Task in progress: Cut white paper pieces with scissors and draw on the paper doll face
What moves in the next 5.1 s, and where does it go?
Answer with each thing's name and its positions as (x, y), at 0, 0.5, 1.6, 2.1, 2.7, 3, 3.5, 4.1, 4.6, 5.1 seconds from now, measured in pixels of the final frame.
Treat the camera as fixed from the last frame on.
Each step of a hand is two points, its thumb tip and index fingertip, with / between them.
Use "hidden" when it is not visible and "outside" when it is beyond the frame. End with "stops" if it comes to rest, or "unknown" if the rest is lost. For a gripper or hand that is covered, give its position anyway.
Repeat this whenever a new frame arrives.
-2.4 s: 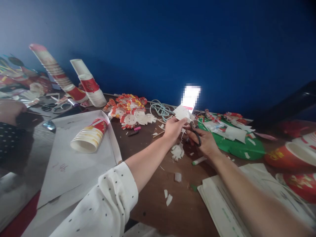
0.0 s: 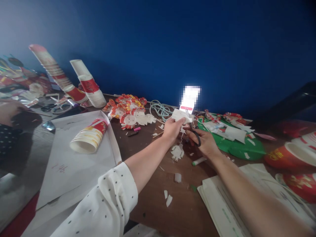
right hand: (186, 130)/(184, 133) (186, 130)/(185, 135) (186, 131)/(183, 131) (186, 131)/(183, 130) (187, 130)/(187, 136) (187, 131)/(189, 139) (188, 130)/(185, 132) stops

